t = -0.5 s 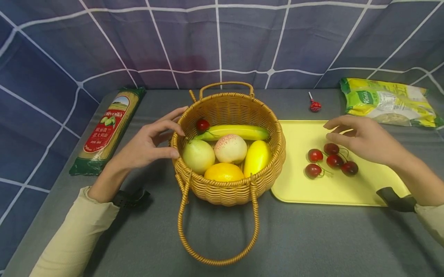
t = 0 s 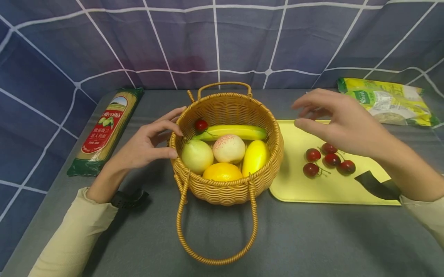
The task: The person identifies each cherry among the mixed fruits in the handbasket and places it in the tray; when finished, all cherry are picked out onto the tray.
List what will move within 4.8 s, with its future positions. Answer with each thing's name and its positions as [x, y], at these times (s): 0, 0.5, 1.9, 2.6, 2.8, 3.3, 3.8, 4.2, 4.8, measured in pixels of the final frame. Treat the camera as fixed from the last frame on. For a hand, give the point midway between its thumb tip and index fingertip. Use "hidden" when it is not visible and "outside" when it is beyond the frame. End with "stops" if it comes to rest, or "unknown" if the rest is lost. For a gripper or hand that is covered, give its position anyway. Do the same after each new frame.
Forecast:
red cherry with green stem: [201, 125] [201, 125] [201, 125] [202, 125] [204, 124] [211, 121] [227, 116] [265, 116] [338, 140]
right hand: [294, 117] [228, 105] [198, 130] [198, 132] [200, 132] [208, 128] [221, 121] [262, 122] [338, 142]

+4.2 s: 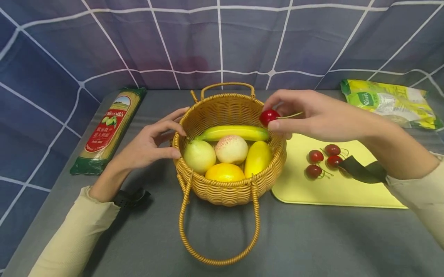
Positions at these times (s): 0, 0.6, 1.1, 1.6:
red cherry with green stem: [269, 118] [342, 142] [355, 155] hidden
right hand: [266, 123] [341, 144] [358, 156] unknown

